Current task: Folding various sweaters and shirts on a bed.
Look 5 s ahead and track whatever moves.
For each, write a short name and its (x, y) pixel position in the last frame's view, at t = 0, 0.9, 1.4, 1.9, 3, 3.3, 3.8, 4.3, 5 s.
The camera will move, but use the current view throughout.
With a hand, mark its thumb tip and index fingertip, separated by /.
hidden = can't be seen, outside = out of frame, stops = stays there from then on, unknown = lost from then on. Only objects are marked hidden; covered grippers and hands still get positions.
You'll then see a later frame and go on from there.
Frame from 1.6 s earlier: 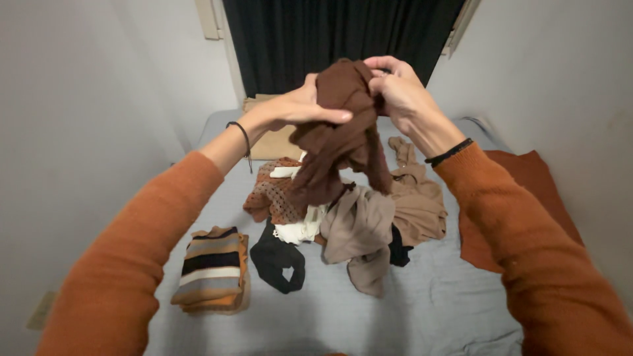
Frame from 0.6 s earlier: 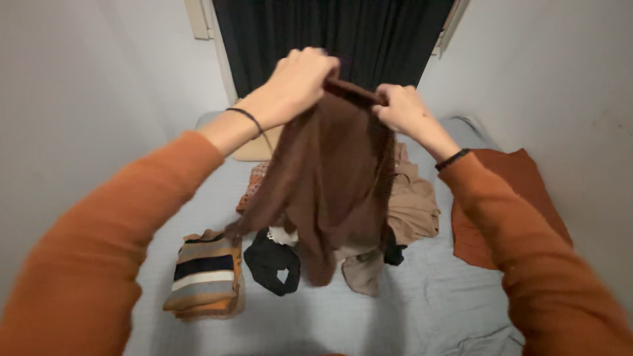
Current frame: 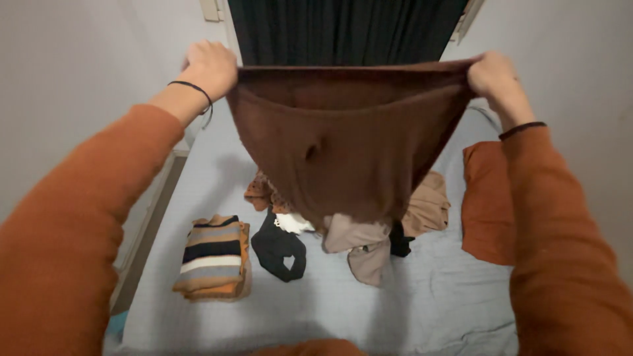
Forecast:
brown long-sleeved shirt: (346, 143) (350, 143) (292, 155) (319, 141) (324, 115) (325, 123) (311, 126) (298, 106) (306, 113)
left hand: (221, 66)/(218, 61) (284, 72)/(267, 49) (333, 63)/(328, 55) (305, 61)/(292, 32) (205, 12)/(219, 13) (199, 3)/(212, 16) (211, 9)/(223, 8) outside (200, 4)/(205, 3)
right hand: (476, 74)/(469, 73) (480, 44)/(475, 48) (394, 72)/(390, 72) (367, 78)/(368, 82) (470, 51)/(452, 51) (457, 47)/(452, 45) (461, 58)/(465, 46) (450, 35)/(441, 34) (451, 43)/(440, 38)

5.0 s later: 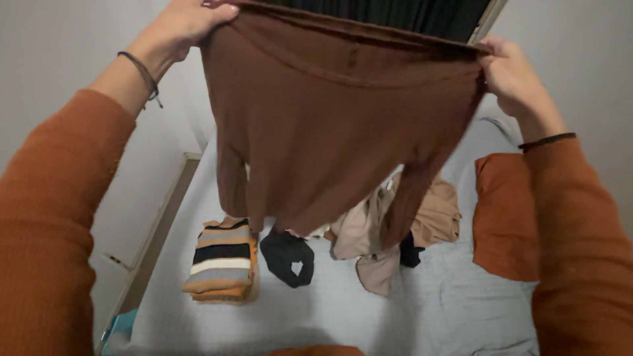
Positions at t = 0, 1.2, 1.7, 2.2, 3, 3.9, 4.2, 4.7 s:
brown long-sleeved shirt: (326, 119) (343, 127) (356, 135) (356, 205) (374, 152) (331, 151) (345, 155) (357, 178)
left hand: (234, 10)/(238, 9) (252, 57)/(250, 38) (275, 9)/(297, 16) (354, 58)/(343, 78) (332, 161)/(352, 174) (325, 117)/(338, 117) (322, 100)/(348, 114) (326, 141)/(359, 151)
right hand: (475, 58)/(464, 52) (505, 46)/(500, 37) (512, 26)/(496, 33) (391, 89)/(380, 108) (443, 51)/(419, 46) (387, 174)/(378, 185) (354, 189)/(334, 199) (350, 201)/(349, 187)

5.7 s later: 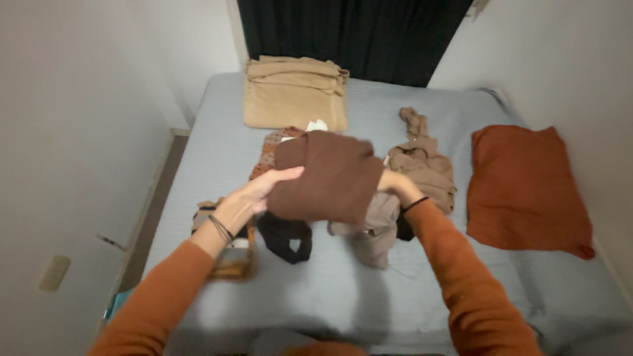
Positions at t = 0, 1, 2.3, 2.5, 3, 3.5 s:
brown long-sleeved shirt: (326, 178) (244, 261) (229, 229) (230, 230) (230, 237) (220, 233)
left hand: (300, 171)/(313, 171) (231, 253)/(241, 251) (237, 248)/(233, 229) (238, 250)/(230, 230) (240, 256)/(224, 232) (199, 241)/(199, 234)
right hand: (351, 180)/(342, 174) (269, 243)/(276, 243) (235, 251)/(236, 233) (234, 251)/(238, 233) (240, 256)/(252, 239) (230, 236)/(247, 218)

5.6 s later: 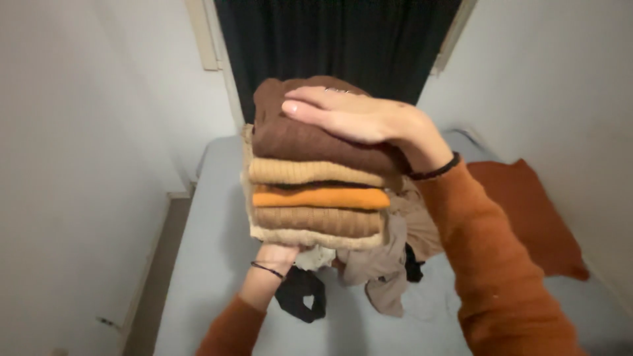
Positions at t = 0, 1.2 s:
brown long-sleeved shirt: (321, 133) (32, 342)
stack of folded sweaters: (316, 201) (132, 354)
right hand: (293, 110)/(286, 98) outside

